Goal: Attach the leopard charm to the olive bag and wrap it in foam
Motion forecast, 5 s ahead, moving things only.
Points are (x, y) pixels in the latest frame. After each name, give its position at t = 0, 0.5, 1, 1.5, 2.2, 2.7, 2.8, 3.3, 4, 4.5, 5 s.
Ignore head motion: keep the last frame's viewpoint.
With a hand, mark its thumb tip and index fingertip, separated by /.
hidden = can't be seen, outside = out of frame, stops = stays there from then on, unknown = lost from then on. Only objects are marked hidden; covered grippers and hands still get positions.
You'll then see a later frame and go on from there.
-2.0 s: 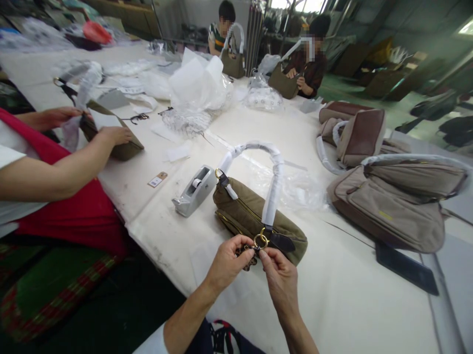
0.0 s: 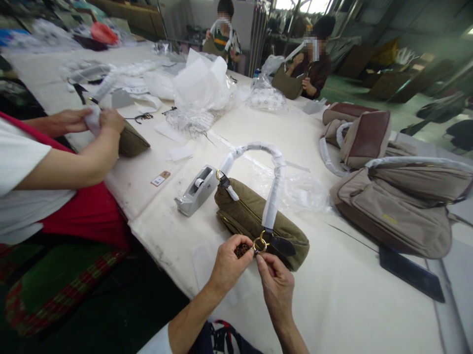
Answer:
leopard charm with cord: (245, 252) (246, 255) (249, 263) (254, 254) (251, 254) (256, 257) (260, 261) (266, 261) (262, 272) stops
left hand: (252, 250)/(252, 248) (252, 251)/(254, 247) (251, 242)/(251, 249) (249, 247)/(252, 249) (245, 235)/(249, 242) (254, 246)/(259, 243) (261, 245)/(264, 253) (266, 247)/(270, 251) (264, 249)/(272, 247) (266, 250)/(268, 247) (270, 249)/(271, 246)
right hand: (259, 258)/(257, 259) (259, 256)/(255, 256) (259, 256)/(256, 254) (265, 262)/(265, 248) (261, 256)/(256, 253) (269, 265)/(265, 258) (272, 265)/(268, 258) (278, 265)/(273, 251) (274, 258)/(268, 255) (279, 262)/(275, 259) (274, 254)/(276, 268)

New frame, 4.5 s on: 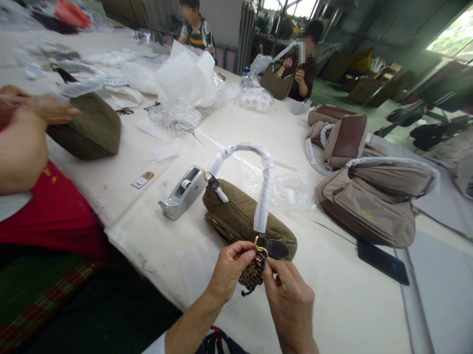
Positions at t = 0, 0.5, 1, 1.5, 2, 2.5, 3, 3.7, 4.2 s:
leopard charm with cord: (251, 274) (252, 273) (241, 266) (242, 271) (255, 256) (254, 261) (258, 261) hidden hidden
left hand: (255, 252)/(257, 249) (259, 252)/(260, 247) (249, 234)/(249, 237) (251, 235)/(254, 238) (258, 253)/(262, 248) (251, 237)/(253, 236) (257, 246)/(258, 244) (262, 262)/(266, 262) (262, 263)/(265, 265)
right hand: (268, 265)/(264, 262) (263, 257)/(265, 270) (260, 243)/(254, 240) (256, 243)/(254, 246) (259, 251)/(256, 252) (286, 276)/(279, 270) (293, 298)/(286, 282) (271, 268)/(266, 257) (269, 268)/(265, 262)

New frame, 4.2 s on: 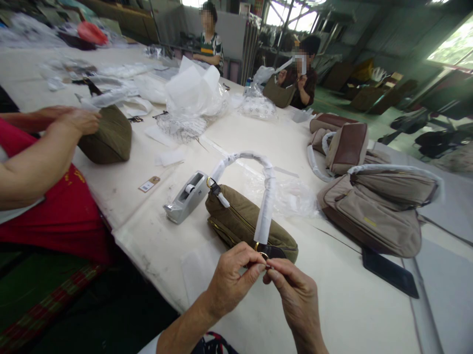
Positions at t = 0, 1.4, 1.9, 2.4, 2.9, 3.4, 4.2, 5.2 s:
leopard charm with cord: hidden hidden hidden hidden hidden hidden (240, 258) (250, 248)
left hand: (263, 265)/(266, 268) (263, 273)/(264, 280) (262, 274)/(262, 282) (261, 263)/(261, 270) (259, 265)/(263, 263) (253, 267)/(256, 273) (244, 268)/(244, 246) (260, 251)/(262, 236)
right hand: (270, 272)/(266, 265) (271, 279)/(266, 281) (267, 272)/(268, 285) (262, 270)/(260, 275) (266, 265)/(262, 267) (259, 263)/(257, 277) (258, 219)/(259, 225) (274, 259)/(276, 247)

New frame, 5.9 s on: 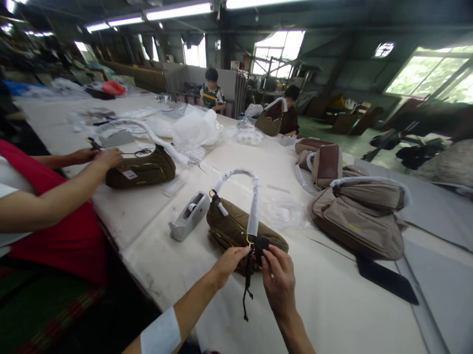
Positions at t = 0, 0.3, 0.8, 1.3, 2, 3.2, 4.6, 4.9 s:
olive handbag with wrapped handle: (243, 232) (240, 229) (235, 225) (239, 225) (237, 213) stops
leopard charm with cord: (248, 265) (241, 263) (237, 256) (243, 253) (239, 232) (246, 243) (248, 245) (248, 247)
white foam wrapping sheet: (214, 305) (214, 305) (214, 305) (214, 305) (217, 280) (240, 259) (241, 247) (241, 238)
left hand: (250, 245)/(257, 259) (235, 235)/(251, 254) (241, 249)/(248, 249) (248, 245)/(251, 247) (245, 224)/(246, 225) (244, 239)/(247, 236) (245, 268)/(245, 240) (249, 241)/(250, 240)
right hand: (265, 260)/(263, 250) (253, 255)/(249, 251) (244, 245)/(243, 247) (245, 257)/(245, 249) (231, 275)/(231, 270) (251, 236)/(247, 232) (256, 230)/(253, 237) (255, 230)/(251, 235)

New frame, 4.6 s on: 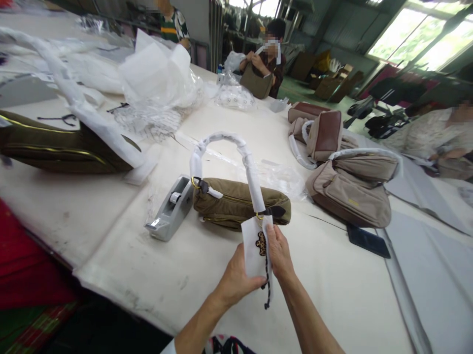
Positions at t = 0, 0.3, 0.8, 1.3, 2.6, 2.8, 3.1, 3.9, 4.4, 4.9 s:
white foam wrapping sheet: (255, 252) (254, 241) (258, 241) (255, 243) (263, 256) (262, 259) (256, 261) (258, 259) (257, 263) (263, 266)
left hand: (261, 274)/(255, 238) (261, 239)/(261, 236) (264, 242)/(261, 233) (266, 240)/(262, 241) (262, 245)/(258, 239) (260, 245)/(257, 238) (254, 244)/(256, 239) (263, 247)/(259, 240) (253, 242)/(253, 237) (258, 244)/(266, 244)
right hand: (269, 226)/(264, 233) (268, 226)/(262, 230) (274, 235)/(267, 224) (266, 242)/(277, 224) (266, 243)/(262, 232) (264, 243)/(260, 233) (262, 243)/(260, 236) (262, 244)/(258, 235) (260, 243)/(257, 236) (261, 244)/(264, 224)

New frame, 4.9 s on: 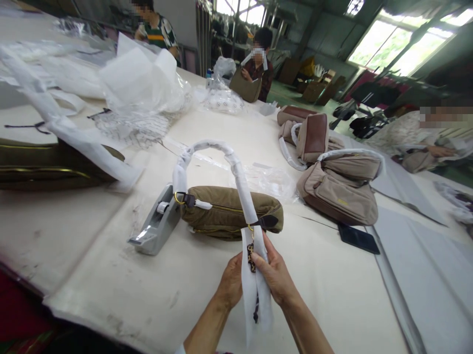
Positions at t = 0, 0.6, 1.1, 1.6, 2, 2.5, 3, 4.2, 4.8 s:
white foam wrapping sheet: (256, 277) (257, 264) (254, 266) (260, 284) (261, 289) (258, 285) (261, 273) (254, 275) (250, 274)
left hand: (250, 253)/(259, 252) (247, 241)/(258, 236) unknown
right hand: (253, 253)/(256, 230) (260, 255)/(266, 234) (253, 263)/(253, 236) (257, 257)/(247, 240) (259, 258)/(247, 241) (263, 260)/(252, 233) (263, 263)/(263, 273) (257, 261)/(257, 265) (253, 250)/(254, 256)

